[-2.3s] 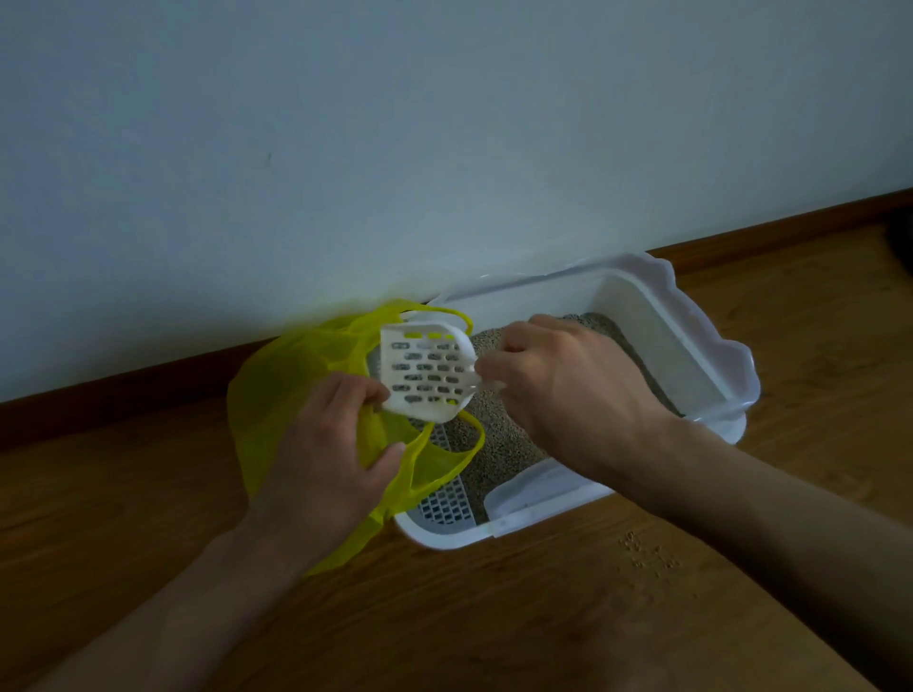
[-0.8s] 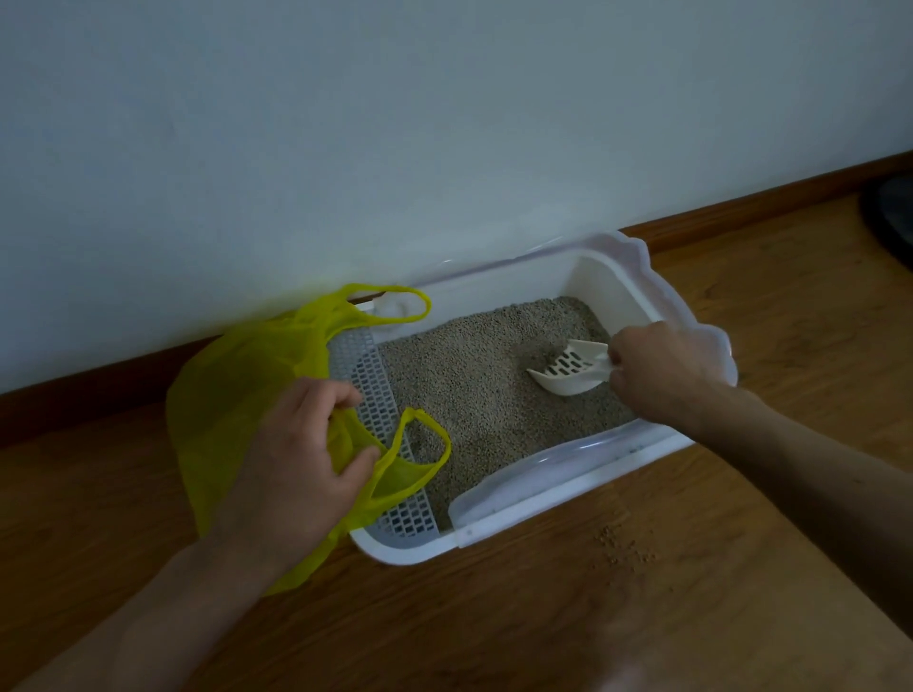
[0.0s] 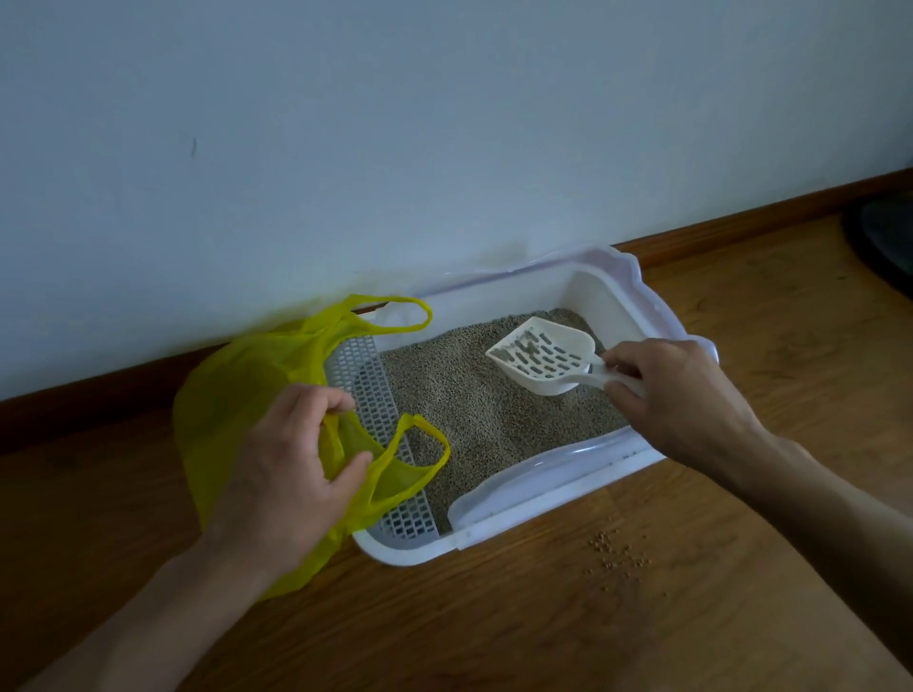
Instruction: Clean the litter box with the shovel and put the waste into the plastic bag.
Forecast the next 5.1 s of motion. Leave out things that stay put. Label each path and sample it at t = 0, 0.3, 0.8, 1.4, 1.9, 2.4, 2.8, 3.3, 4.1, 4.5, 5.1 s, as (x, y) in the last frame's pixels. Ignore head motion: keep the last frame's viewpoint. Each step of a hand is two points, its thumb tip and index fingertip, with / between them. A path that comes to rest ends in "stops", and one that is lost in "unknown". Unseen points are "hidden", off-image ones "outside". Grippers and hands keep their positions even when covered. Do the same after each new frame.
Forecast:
white slotted litter scoop: (551, 360) (545, 360) (537, 362) (386, 381) (381, 378) (364, 384) (414, 361) (392, 390) (493, 365) (600, 380) (587, 360)
yellow plastic bag: (245, 407) (239, 407) (236, 409) (208, 415) (193, 414) (189, 408) (195, 409) (218, 415) (234, 407) (259, 403) (277, 397)
left hand: (367, 468)/(353, 414) (363, 470)/(350, 413) (362, 470)/(350, 415) (328, 479)/(307, 410) (320, 471)/(295, 416) (314, 467)/(289, 413) (321, 470)/(299, 415) (346, 464)/(328, 409) (355, 464)/(340, 408) (391, 452)/(379, 396) (406, 441)/(394, 391)
right hand: (613, 375)/(603, 371) (610, 377)/(601, 377) (604, 380)/(594, 381) (443, 395)/(441, 387) (458, 396)/(444, 380) (478, 437)/(445, 417) (482, 374)/(470, 362) (472, 417)/(461, 400) (555, 377)/(556, 386) (647, 379)/(639, 366) (635, 350)/(626, 355)

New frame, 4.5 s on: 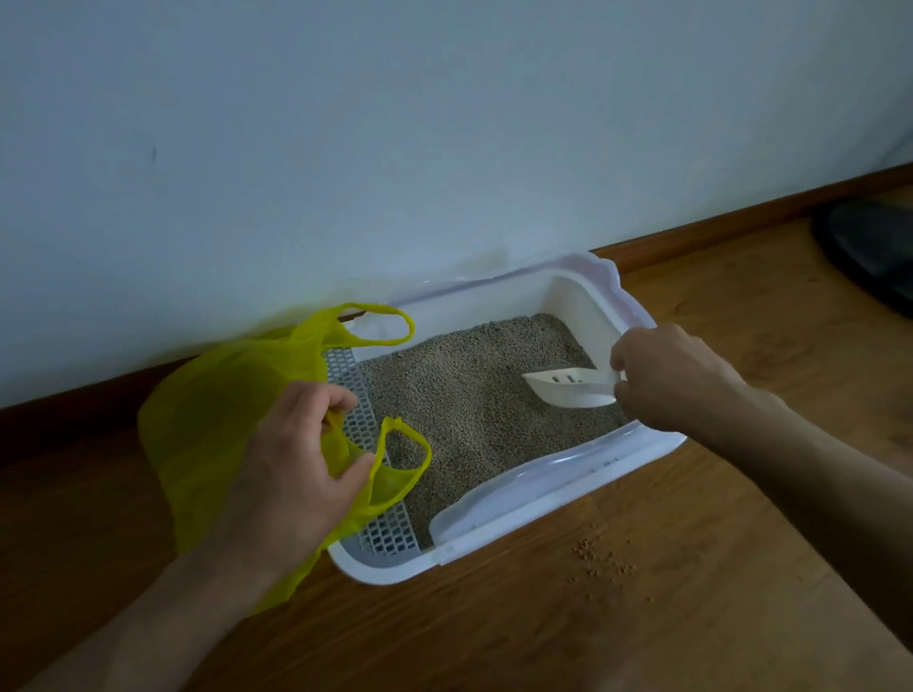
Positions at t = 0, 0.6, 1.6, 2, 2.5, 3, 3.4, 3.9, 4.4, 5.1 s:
white slotted litter scoop: (581, 387) (568, 367) (549, 344) (537, 355) (544, 370) (525, 348) (519, 346) (514, 353) (508, 364) (315, 413)
yellow plastic bag: (228, 421) (248, 414) (222, 422) (217, 423) (219, 427) (232, 415) (233, 412) (221, 415) (206, 421) (168, 434)
left hand: (369, 468)/(356, 410) (385, 455)/(372, 404) (361, 469)/(345, 414) (356, 476)/(342, 418) (357, 477)/(343, 420) (367, 463)/(355, 408) (367, 463)/(353, 412) (352, 466)/(333, 412) (340, 479)/(322, 420) (322, 457)/(297, 415)
right hand: (627, 385)/(619, 372) (615, 356)/(606, 361) (599, 360)/(589, 348) (592, 378)/(579, 349) (591, 368)/(585, 368) (567, 343)/(558, 346) (556, 347)/(552, 350) (563, 366)/(557, 353) (564, 378)/(554, 361) (415, 430)/(392, 434)

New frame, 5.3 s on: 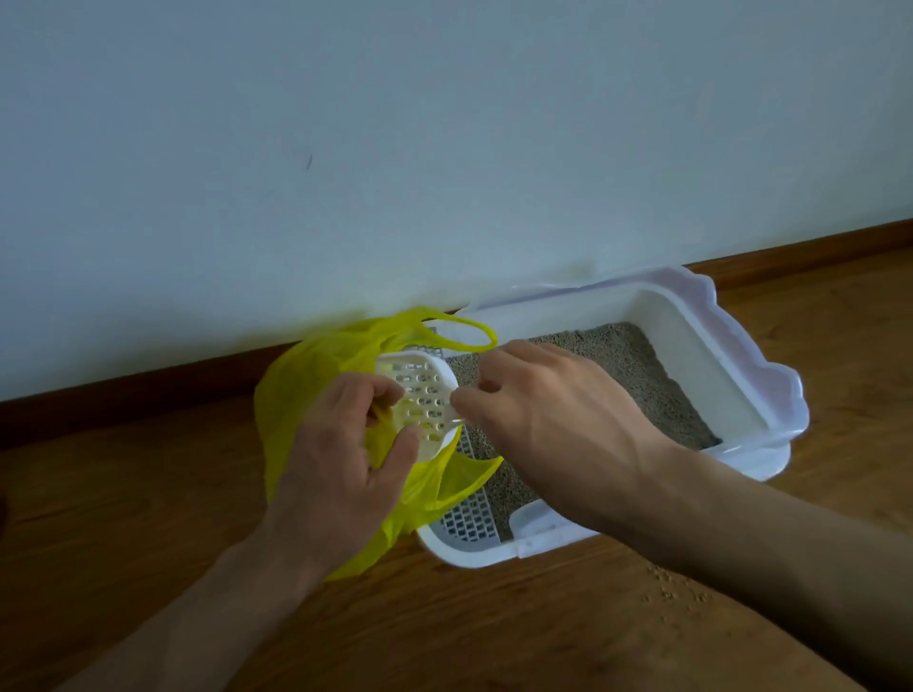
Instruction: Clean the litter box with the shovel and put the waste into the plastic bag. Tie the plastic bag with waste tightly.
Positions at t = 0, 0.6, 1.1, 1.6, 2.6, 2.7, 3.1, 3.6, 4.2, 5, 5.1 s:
white slotted litter scoop: (425, 402) (527, 388) (590, 403) (580, 399) (588, 398) stops
yellow plastic bag: (302, 399) (311, 395) (333, 386) (334, 387) (367, 467) (363, 465) (366, 467) (348, 461) (207, 476) (137, 457) (134, 457)
left hand: (418, 425)/(405, 395) (415, 424)/(400, 398) (428, 434)/(413, 400) (431, 436)/(416, 402) (434, 341)/(426, 318) (437, 336)/(438, 314) (435, 360)/(423, 342) (272, 274)/(284, 268) (19, 365)/(28, 345) outside outside
right hand: (518, 417)/(498, 424) (599, 402)/(598, 404) (643, 409)/(628, 386) (625, 428)/(613, 391) (487, 462)/(463, 404) (487, 460)/(469, 420) (507, 420)/(498, 422) (494, 320)/(477, 334) (343, 319)/(309, 333) (281, 381)/(313, 274) (271, 419)/(330, 279)

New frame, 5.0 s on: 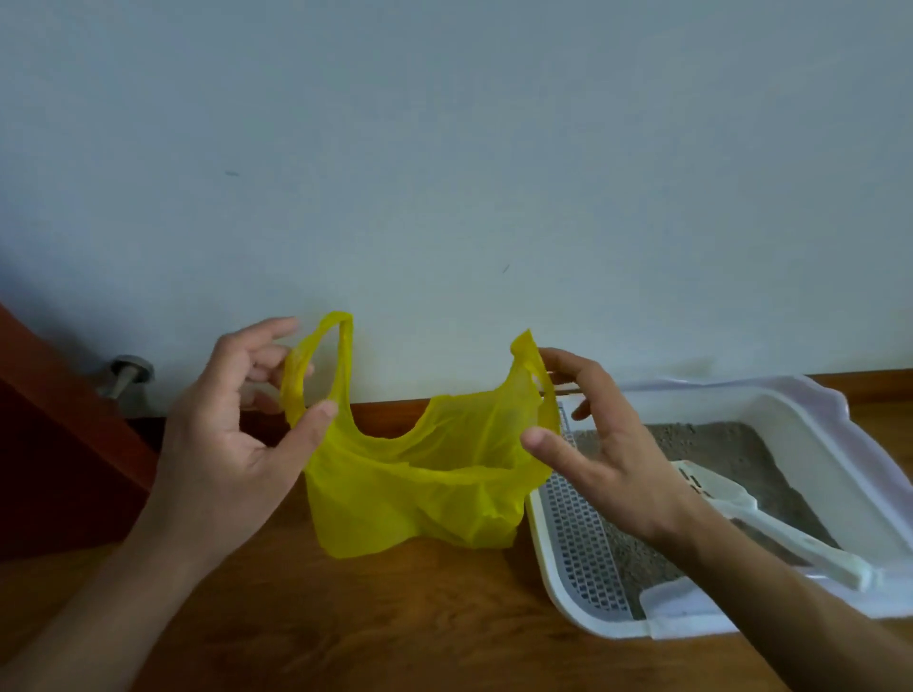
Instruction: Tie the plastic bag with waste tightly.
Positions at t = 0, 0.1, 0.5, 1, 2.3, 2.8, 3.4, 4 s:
yellow plastic bag: (425, 471) (418, 471) (416, 443) (417, 470) (416, 502) (456, 557) (440, 585) (437, 600)
left hand: (329, 401)/(296, 322) (320, 401)/(279, 323) (378, 459)/(344, 369) (377, 428)/(370, 425) (324, 430)/(358, 452) (387, 464)/(401, 496) (420, 481)/(432, 518) (427, 477)/(420, 543)
right hand: (528, 433)/(536, 356) (512, 460)/(536, 359) (481, 467)/(545, 356) (475, 455)/(482, 441) (529, 426)/(526, 422) (524, 440)/(517, 489) (444, 494)/(448, 521) (420, 528)/(437, 532)

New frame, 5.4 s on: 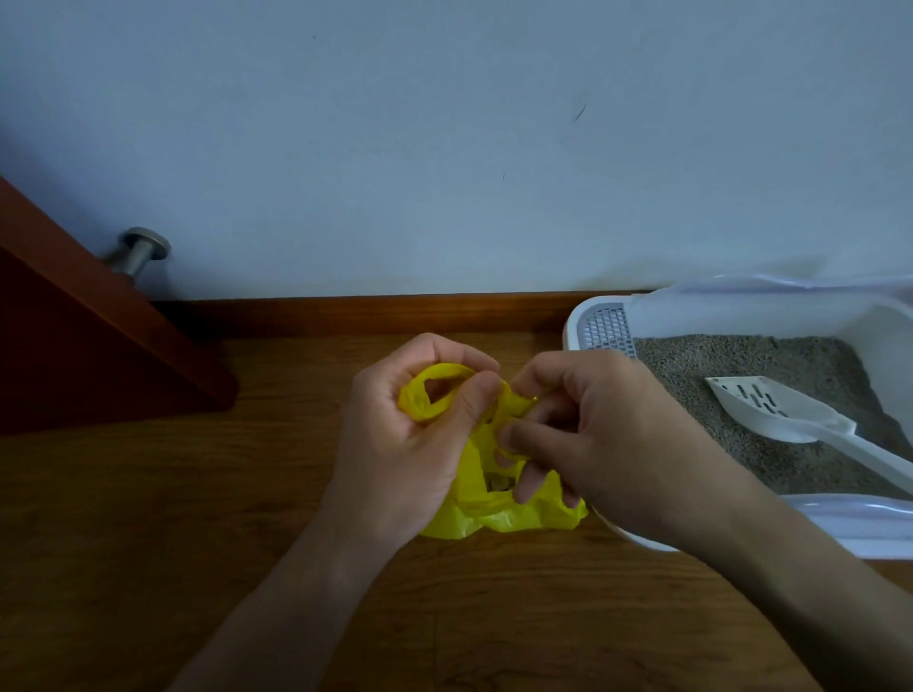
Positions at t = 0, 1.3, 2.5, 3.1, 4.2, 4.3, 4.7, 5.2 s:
yellow plastic bag: (485, 482) (505, 477) (478, 466) (481, 459) (477, 441) (478, 441) (478, 444) (481, 481)
left hand: (500, 380)/(497, 380) (506, 426)/(479, 418) (383, 394)/(377, 415) (318, 417)/(317, 443) (422, 408)/(423, 391) (419, 395)/(427, 389) (424, 379)/(449, 387) (464, 370)/(460, 400)
right hand: (500, 429)/(507, 414) (529, 409)/(543, 425) (554, 374)/(554, 397) (630, 361)/(626, 384) (575, 425)/(571, 416) (568, 407)/(557, 409) (566, 352)/(561, 389) (523, 361)/(488, 373)

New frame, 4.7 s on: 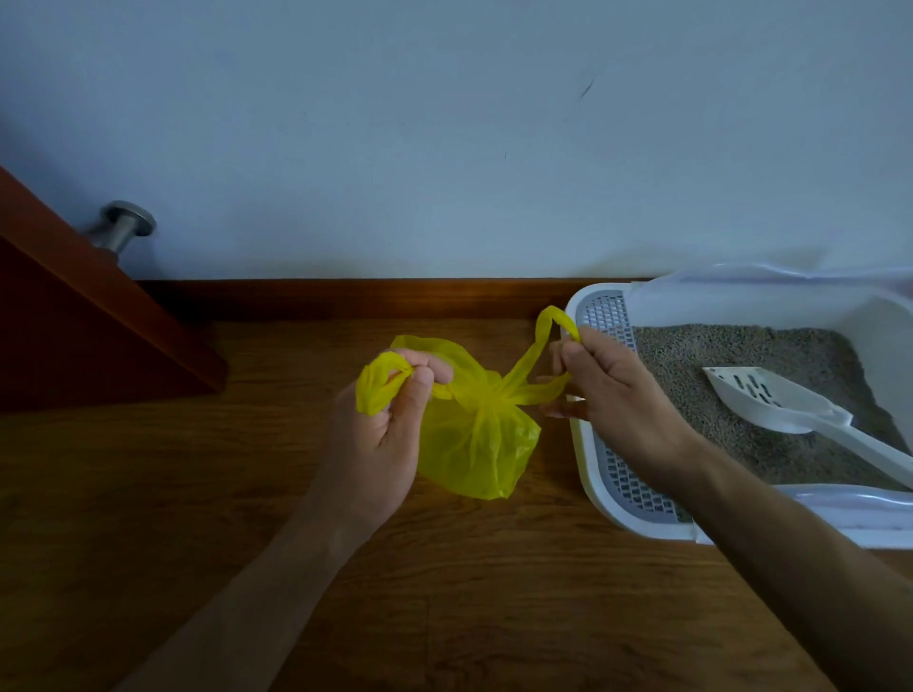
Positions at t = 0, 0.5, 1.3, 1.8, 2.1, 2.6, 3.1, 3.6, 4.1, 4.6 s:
yellow plastic bag: (474, 431) (477, 468) (502, 488) (499, 479) (500, 478) (505, 481) (493, 466) (522, 477) (530, 482) (531, 472)
left hand: (420, 363)/(445, 373) (461, 356)/(456, 387) (536, 401)/(488, 430) (484, 379)/(479, 424) (478, 372)/(483, 391) (481, 386)/(491, 392) (482, 384)/(488, 387) (504, 402)/(501, 408) (528, 418)/(525, 435) (520, 437)/(515, 431)
right hand: (565, 339)/(560, 376) (522, 346)/(486, 358) (514, 359)/(492, 367) (515, 408)/(514, 384) (514, 404)/(519, 394) (517, 396)/(533, 399) (524, 411)/(503, 383) (512, 420)/(577, 423) (535, 405)/(531, 418) (522, 414)/(554, 420)

